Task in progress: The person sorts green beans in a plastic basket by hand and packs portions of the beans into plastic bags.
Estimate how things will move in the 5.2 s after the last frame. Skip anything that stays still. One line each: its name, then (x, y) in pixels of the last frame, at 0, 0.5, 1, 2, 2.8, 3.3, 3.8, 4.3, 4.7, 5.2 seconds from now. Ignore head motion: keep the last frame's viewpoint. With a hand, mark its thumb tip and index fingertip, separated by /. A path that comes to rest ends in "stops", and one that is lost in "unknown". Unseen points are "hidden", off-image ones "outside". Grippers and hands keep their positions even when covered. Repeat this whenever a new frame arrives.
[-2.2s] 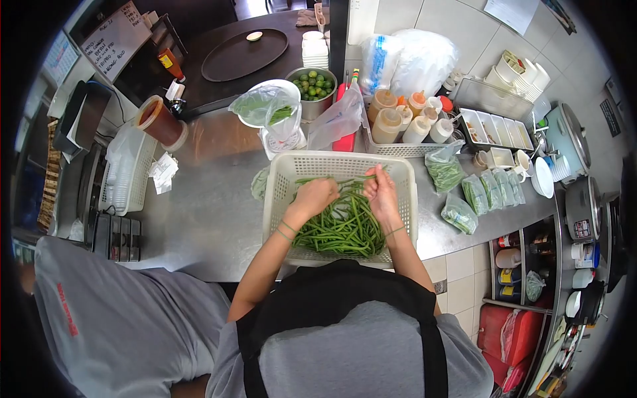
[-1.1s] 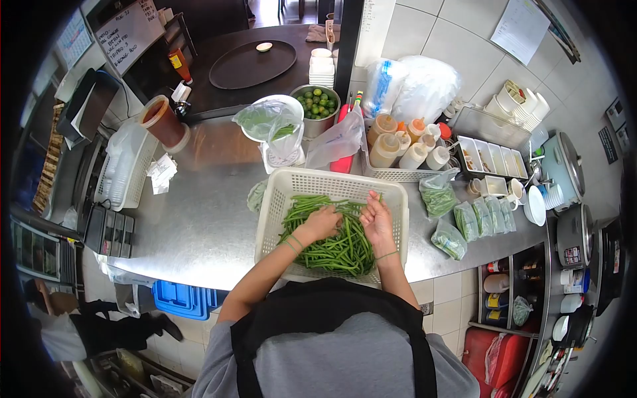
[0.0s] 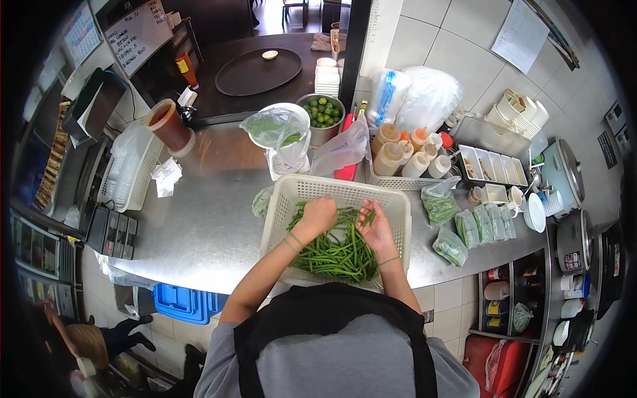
clear plastic bag of green beans: (274, 129) (277, 128) (286, 117) (307, 138) (287, 127) (291, 129) (273, 143) (288, 204) (308, 205) (322, 224)
left hand: (333, 213)/(332, 212) (300, 153)/(305, 138) (283, 117)/(283, 79) (287, 136)/(302, 91) (304, 154)/(314, 137) (304, 156)/(314, 138) (268, 118)/(270, 84) (283, 207)/(291, 166) (301, 210)/(313, 170) (306, 231)/(313, 200)
right hand: (376, 200)/(365, 202) (372, 204)/(366, 204) (374, 199)/(374, 191) (383, 170)/(381, 162) (362, 202)/(361, 200) (363, 199)/(363, 198) (349, 264)/(342, 251) (347, 245)/(335, 228) (374, 250)/(374, 252) (361, 261)/(362, 261)

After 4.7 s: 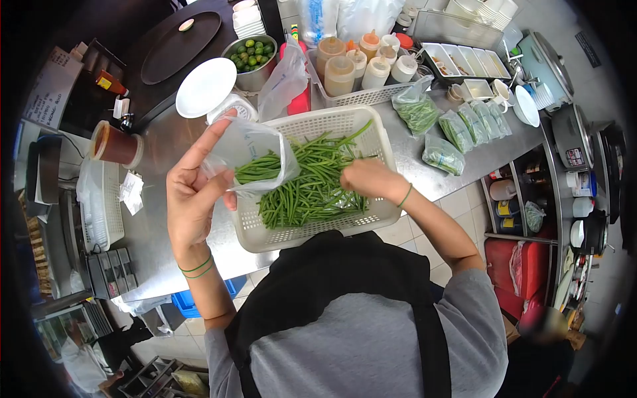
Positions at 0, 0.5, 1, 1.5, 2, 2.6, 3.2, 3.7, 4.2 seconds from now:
clear plastic bag of green beans: (255, 160) (283, 173) (293, 177) (305, 191) (439, 107) (407, 110) stops
clear plastic bag: (284, 84) (284, 84) (284, 84) (284, 84) (284, 84) (284, 84) (284, 84) (283, 88) (278, 162)
left hand: (228, 177)/(225, 123) (260, 192)/(256, 152) (281, 198)/(279, 151) (295, 207)/(307, 154) (251, 213)/(248, 182) (248, 222)/(247, 201) (276, 233)/(273, 215) (285, 234)/(278, 214) (239, 183)/(206, 165)
right hand: (353, 183)/(354, 185) (346, 197)/(347, 196) (326, 186)/(331, 175) (307, 201)/(299, 185) (461, 90)/(447, 99) (394, 33)/(393, 19) outside (291, 56)/(273, 57) (273, 198)/(274, 188)

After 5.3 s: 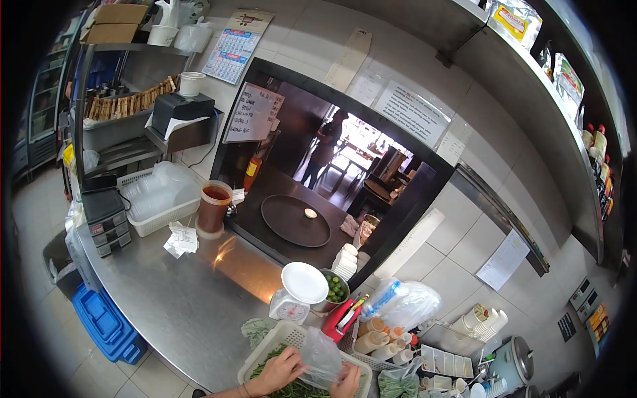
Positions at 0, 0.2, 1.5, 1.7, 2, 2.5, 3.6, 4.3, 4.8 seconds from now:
clear plastic bag: (320, 356) (312, 357) (290, 343) (286, 334) (285, 333) (282, 335) (283, 336) (282, 336) (276, 326)
left hand: (304, 372)/(302, 365) (299, 374)/(302, 368) (266, 335)/(270, 328) (260, 331)/(266, 326) (260, 329)/(266, 324) (261, 329)/(266, 325) (260, 330)/(266, 325) (261, 330)/(267, 326) (272, 337)/(275, 327)
right hand: (335, 376)/(344, 365) (323, 377)/(329, 367) outside/(293, 378) (292, 397)/(296, 378) (308, 376)/(312, 360) (288, 361)/(293, 352) (313, 378)/(325, 360) (285, 387)/(297, 370) (305, 372)/(308, 362)

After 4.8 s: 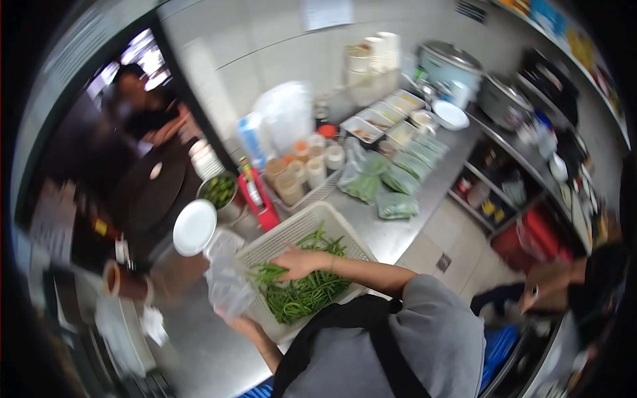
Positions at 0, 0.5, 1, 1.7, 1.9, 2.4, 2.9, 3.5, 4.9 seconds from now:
clear plastic bag: (228, 279) (215, 284) (208, 281) (231, 265) (225, 268) (250, 253) (270, 276) (282, 286) (196, 219)
bunch of green beans: (272, 272) (280, 253) (271, 266) (266, 263) (269, 264) (272, 275) (280, 275) (276, 282) hidden
left hand: (223, 304)/(218, 292) (236, 300)/(244, 280) (235, 289)/(248, 273) (252, 285)/(258, 270) (252, 279)/(256, 265) (257, 286)/(232, 278) (264, 299)/(254, 286) (278, 307)/(260, 282) (189, 242)/(177, 213)
right hand: (279, 283)/(274, 269) (272, 265)/(270, 263) (264, 279)/(264, 277) (256, 268)/(254, 268) (257, 271)/(254, 268) (271, 293)/(272, 290) (272, 293)/(273, 289) (284, 283)/(266, 277) (291, 262)/(285, 254)

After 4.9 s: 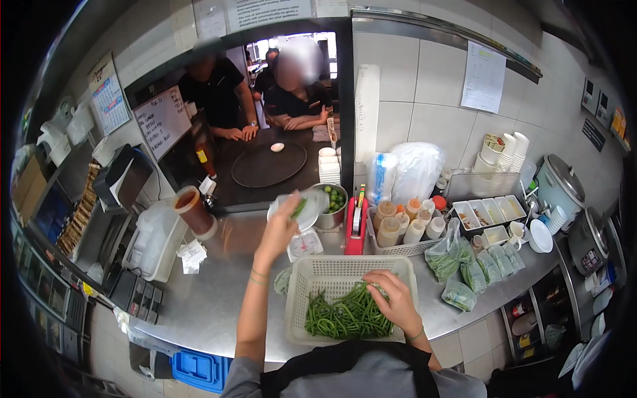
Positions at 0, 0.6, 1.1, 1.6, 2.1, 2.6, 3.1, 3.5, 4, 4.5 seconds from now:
clear plastic bag: (302, 209) (303, 219) (303, 219) (303, 219) (303, 219) (303, 219) (303, 219) (303, 219) (303, 219) (319, 211)
bunch of green beans: hidden hidden (349, 309) (340, 288) (348, 297) (360, 286) (355, 293) (361, 287) (365, 279) (382, 289)
left hand: (293, 223)/(298, 196) (337, 330)/(324, 303) (334, 329)/(336, 309) (338, 300)/(335, 286) (348, 308)/(344, 291) (336, 305)/(336, 284) (351, 295)/(345, 269) (324, 279)/(328, 269) (325, 268)/(321, 256) (307, 229)/(300, 197)
right hand: (368, 289)/(368, 280) (354, 314)/(356, 299) (354, 285)/(358, 275) (368, 277)/(364, 268) (357, 285)/(344, 281) (373, 269)/(367, 266) (356, 279)/(342, 280) (361, 271)/(357, 273) (369, 263)/(366, 264) (391, 268)/(387, 271)

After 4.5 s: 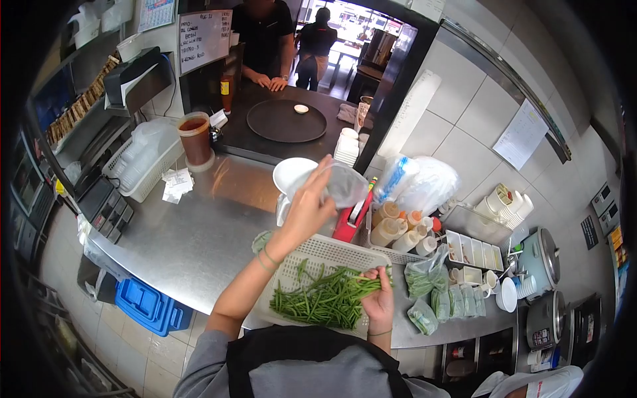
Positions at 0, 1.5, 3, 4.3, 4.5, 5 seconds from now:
clear plastic bag: (336, 187) (360, 239) (315, 196) stops
left hand: (326, 200)/(334, 166) (342, 249)/(360, 206) (308, 277)/(316, 266) (326, 276)/(328, 267) (321, 270)/(322, 267) (301, 264)/(319, 270)
right hand: (385, 269)/(381, 270) (378, 267)/(383, 254) (333, 304)/(330, 278) (344, 263)/(335, 262) (343, 263)/(331, 262) (338, 265)/(335, 257)

